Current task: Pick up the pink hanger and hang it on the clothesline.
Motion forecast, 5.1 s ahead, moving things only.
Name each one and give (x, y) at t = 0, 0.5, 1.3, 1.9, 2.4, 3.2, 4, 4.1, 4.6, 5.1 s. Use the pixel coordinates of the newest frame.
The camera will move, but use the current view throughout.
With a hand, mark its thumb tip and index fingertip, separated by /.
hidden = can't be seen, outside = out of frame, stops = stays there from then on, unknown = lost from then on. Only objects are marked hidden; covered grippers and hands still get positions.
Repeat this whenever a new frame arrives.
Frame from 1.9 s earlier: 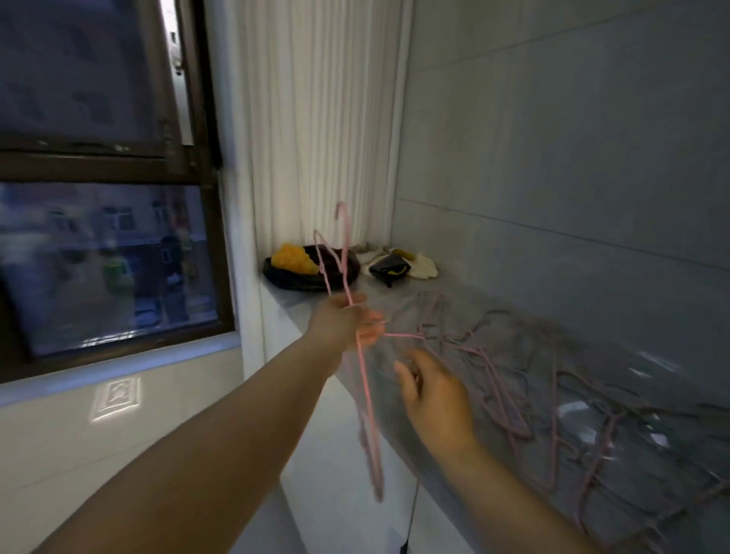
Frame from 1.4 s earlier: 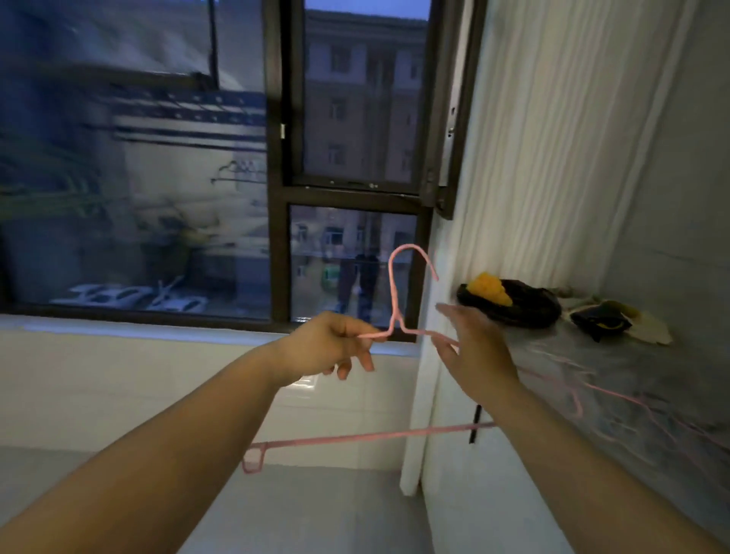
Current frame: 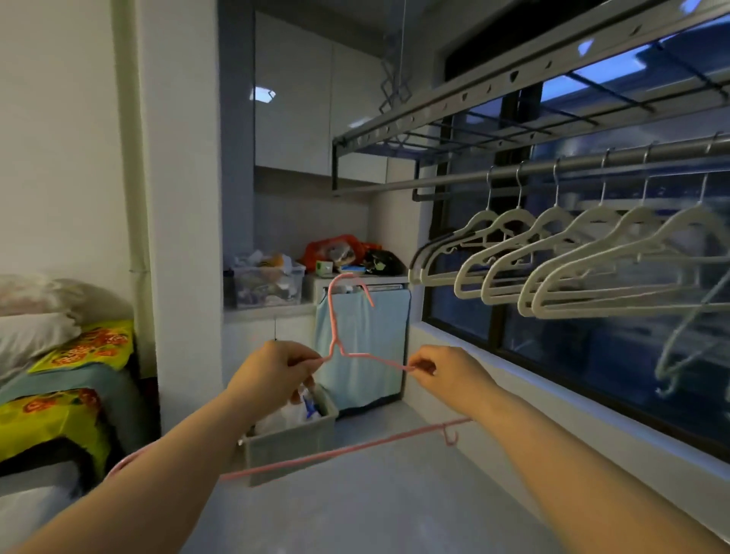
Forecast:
pink hanger: (331, 406) (338, 285) (431, 223) (441, 238) (435, 240) (434, 247) stops
left hand: (317, 355)/(324, 365) (337, 258)/(337, 268) (440, 204)/(445, 204) (449, 218)/(452, 221) (447, 215)/(449, 221) (472, 157)/(478, 167) unknown
right hand: (410, 366)/(404, 364) (440, 195)/(436, 190) (504, 177)/(519, 168) (502, 180)/(523, 165) (505, 183)/(518, 155) (541, 166)/(552, 162) unknown

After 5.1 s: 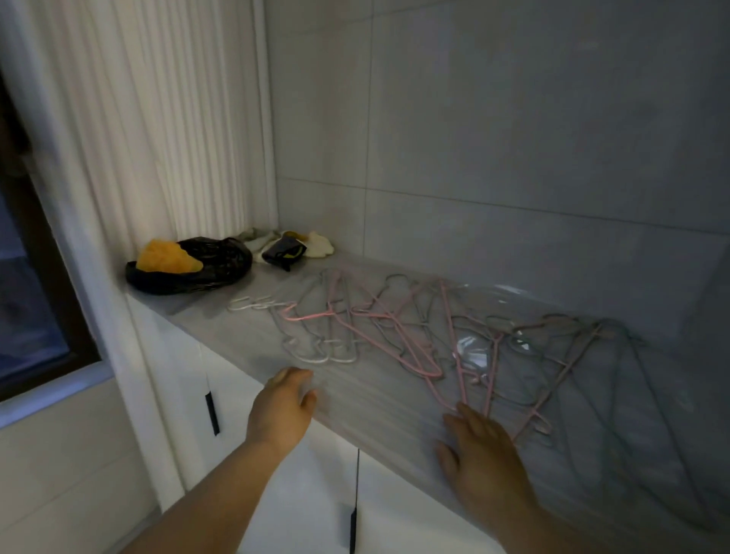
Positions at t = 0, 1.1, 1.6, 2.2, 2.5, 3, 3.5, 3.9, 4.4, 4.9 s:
pink hanger: (376, 331) (384, 329) (376, 318) (296, 364) outside hidden hidden hidden hidden hidden
left hand: (311, 385)/(308, 364) (378, 339)/(366, 329) (367, 329)/(371, 304) (149, 441)/(206, 393) unknown
right hand: (435, 451)/(442, 452) (443, 440)/(450, 431) (439, 446)/(446, 445) (407, 368)/(420, 311) (243, 404)/(227, 324) unknown

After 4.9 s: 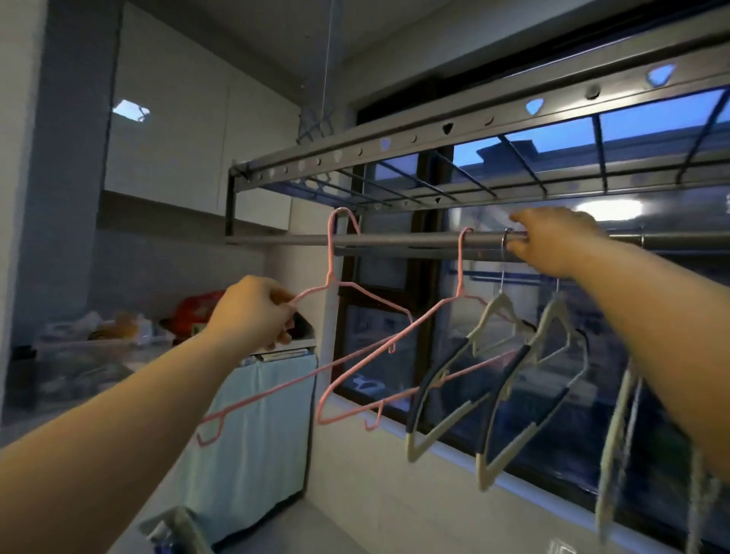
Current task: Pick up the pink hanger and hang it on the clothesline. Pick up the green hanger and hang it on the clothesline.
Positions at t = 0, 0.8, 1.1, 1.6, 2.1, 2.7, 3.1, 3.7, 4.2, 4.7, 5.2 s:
pink hanger: (319, 331) (410, 331) (417, 336) (404, 334) (387, 353) stops
left hand: (295, 301)/(299, 304) (398, 303)/(400, 308) (402, 305)/(401, 311) (397, 288)/(391, 277) (474, 236)/(495, 236) unknown
right hand: (504, 236)/(508, 215) (510, 249)/(506, 227) (514, 252)/(511, 230) (511, 260)/(511, 214) (650, 263)/(625, 256) unknown

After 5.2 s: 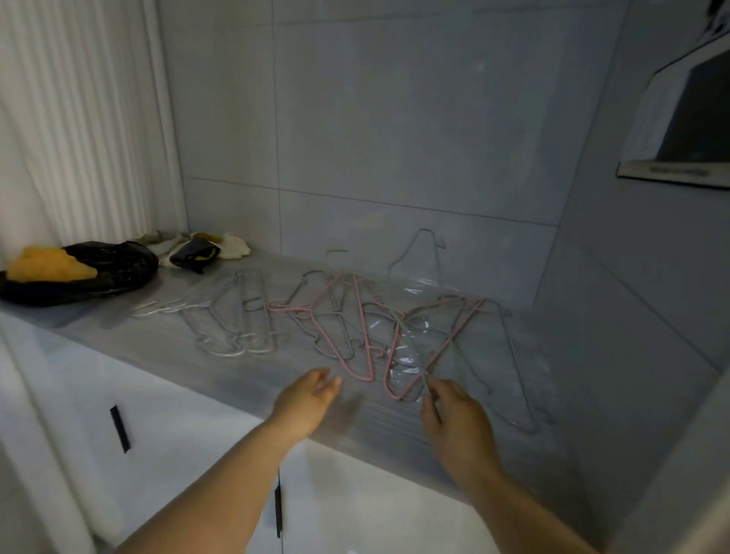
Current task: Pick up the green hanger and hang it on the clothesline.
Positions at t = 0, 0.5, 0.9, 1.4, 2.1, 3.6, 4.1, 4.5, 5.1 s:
green hanger: (416, 314) (292, 354) (56, 460) hidden hidden hidden hidden hidden hidden
left hand: (338, 371)/(329, 362) (285, 339)/(299, 326) outside/(18, 516) unknown
right hand: (422, 399)/(416, 403) (289, 467)/(298, 404) (152, 417)/(165, 337) unknown

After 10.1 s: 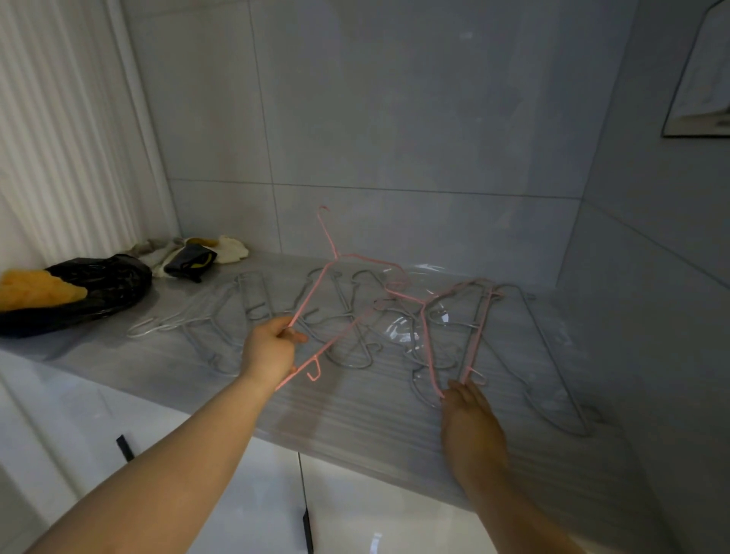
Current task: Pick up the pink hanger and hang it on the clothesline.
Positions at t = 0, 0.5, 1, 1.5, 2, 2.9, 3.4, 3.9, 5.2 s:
pink hanger: (340, 306) (328, 273) (316, 293) outside hidden hidden hidden hidden hidden
left hand: (286, 337)/(301, 324) (274, 311)/(284, 296) (174, 336)/(207, 327) unknown
right hand: (454, 435)/(441, 426) (445, 465)/(444, 427) (402, 354)/(415, 325) (183, 336)/(196, 342) unknown

